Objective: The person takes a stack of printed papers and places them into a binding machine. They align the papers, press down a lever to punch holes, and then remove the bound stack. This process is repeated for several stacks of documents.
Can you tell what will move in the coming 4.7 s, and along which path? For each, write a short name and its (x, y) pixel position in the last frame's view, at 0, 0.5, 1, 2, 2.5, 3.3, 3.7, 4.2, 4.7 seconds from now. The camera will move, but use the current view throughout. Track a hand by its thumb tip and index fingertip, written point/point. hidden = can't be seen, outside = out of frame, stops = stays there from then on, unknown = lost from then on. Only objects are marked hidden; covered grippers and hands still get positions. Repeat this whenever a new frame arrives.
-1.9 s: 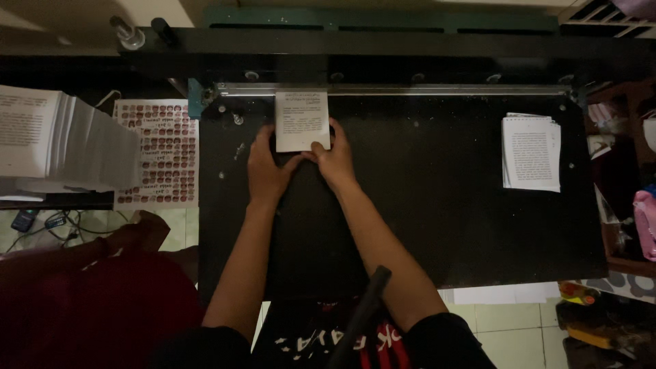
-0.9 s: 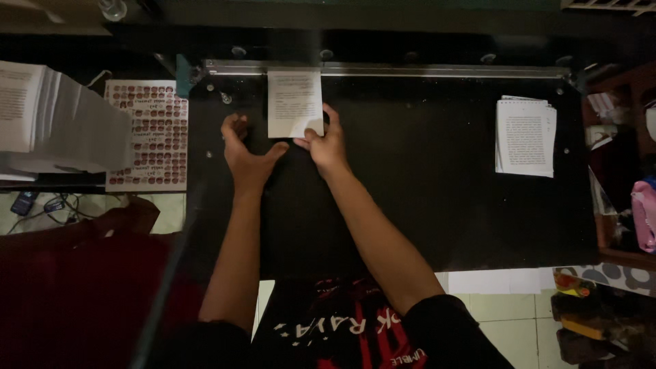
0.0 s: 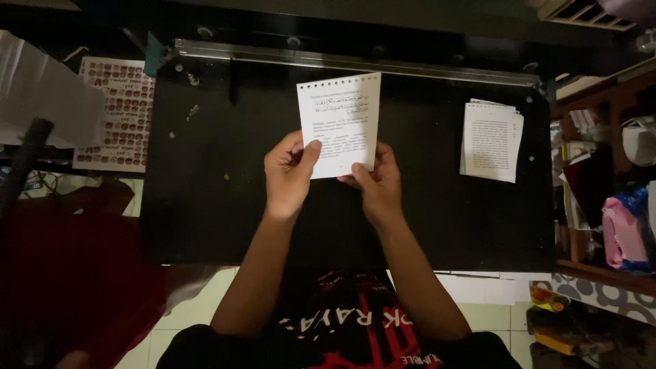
small stack of printed pages with Arabic text: (339, 125) (349, 131) (527, 131) (491, 146) stops
left hand: (323, 140)/(324, 131) (332, 146)/(331, 135) (337, 153)/(340, 148) (305, 166)/(308, 164) (273, 196)/(279, 194) (109, 143)/(113, 142) outside outside outside
right hand: (356, 164)/(367, 144) (360, 172)/(362, 152) (511, 174)/(526, 157) (421, 170)/(421, 164) (349, 190)/(346, 186) (199, 163)/(199, 161) (136, 167)/(133, 165) (82, 165)/(74, 155) outside

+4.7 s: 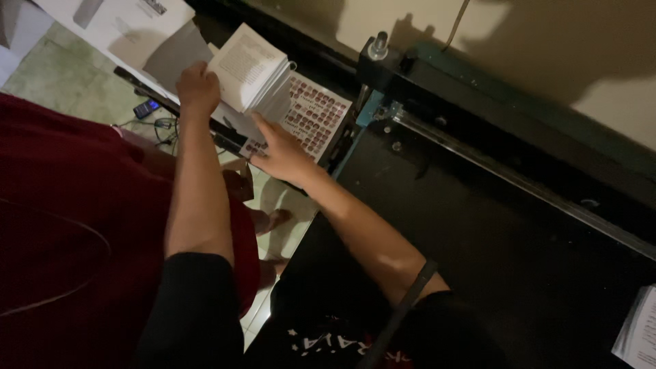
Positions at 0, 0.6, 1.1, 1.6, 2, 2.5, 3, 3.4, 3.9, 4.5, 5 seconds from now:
small stack of printed text pages: (245, 67) (244, 66) (246, 55) (440, 233) (459, 255) (455, 250) (458, 253) (462, 237) (467, 208) (460, 177) (460, 176)
left hand: (207, 72)/(205, 64) (208, 77)/(206, 69) (201, 77)/(194, 67) (414, 232)/(421, 199) (444, 250)/(446, 242) (444, 245)/(441, 242) (441, 249)/(437, 239) (440, 246)/(438, 236) (438, 210)/(413, 181) (433, 212)/(412, 183) (433, 213)/(412, 181)
right hand: (253, 155)/(252, 111) (247, 144)/(251, 103) (286, 133)/(302, 112) (431, 241)/(435, 230) (448, 260)/(453, 250) (444, 255)/(446, 248) (451, 258)/(451, 253) (453, 268)/(484, 252) (461, 236)/(480, 221) (458, 201)/(476, 189) (459, 200)/(476, 188)

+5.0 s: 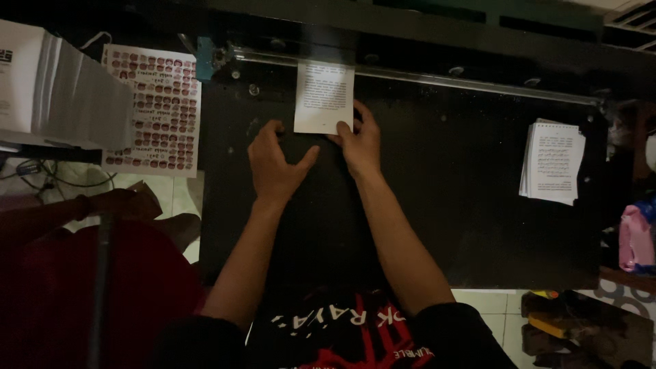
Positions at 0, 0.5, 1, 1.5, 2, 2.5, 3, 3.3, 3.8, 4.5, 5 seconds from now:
small stack of printed text pages: (324, 97) (326, 99) (354, 140) (399, 157) (541, 183) (561, 163) (532, 175) stops
left hand: (317, 149)/(281, 125) (316, 150)/(278, 127) (334, 155)/(325, 142) (374, 172)/(372, 161) (395, 200)/(391, 186) (296, 170)/(302, 165) (196, 177)/(204, 179) (134, 173)/(141, 169) outside outside outside
right hand: (340, 122)/(355, 101) (341, 123)/(356, 102) (373, 171)/(388, 142) (405, 194)/(418, 168) (520, 204)/(539, 206) (528, 205)/(549, 180) (389, 181)/(383, 176) (331, 192)/(325, 194) (186, 191)/(175, 172) (60, 173)/(32, 119) (54, 175)/(32, 124)

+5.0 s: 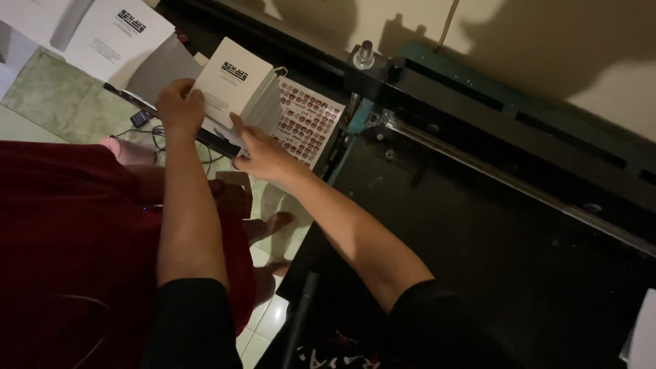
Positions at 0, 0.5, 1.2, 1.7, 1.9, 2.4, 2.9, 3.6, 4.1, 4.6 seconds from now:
small stack of pages with black logo title page: (231, 81) (231, 81) (231, 81) (225, 82) (225, 80) (224, 80) (225, 83) (222, 79) (219, 80) (334, 186)
left hand: (196, 92)/(195, 82) (196, 89)/(195, 83) (196, 90)/(192, 82) (194, 95)/(189, 85) (189, 92)/(184, 82) (191, 96)/(186, 86) (195, 96)/(184, 83) (192, 98)/(186, 86) (193, 98)/(188, 83) (317, 203)/(319, 200)
right hand: (233, 162)/(234, 121) (232, 160)/(240, 108) (229, 160)/(239, 112) (231, 162)/(235, 121) (232, 159)/(236, 116) (229, 164)/(237, 114) (229, 165)/(235, 115) (231, 161)/(235, 115) (239, 162)/(245, 117) (342, 214)/(370, 166)

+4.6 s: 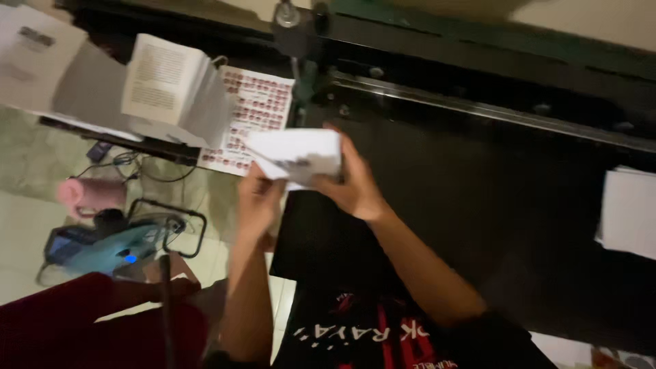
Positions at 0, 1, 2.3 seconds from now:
small stack of pages with black logo title page: (295, 157) (395, 207) (412, 157)
left hand: (283, 176)/(283, 173) (392, 208)/(387, 202) (404, 175)/(389, 160)
right hand: (308, 180)/(324, 128) (400, 212)/(401, 206) (424, 189)/(439, 167)

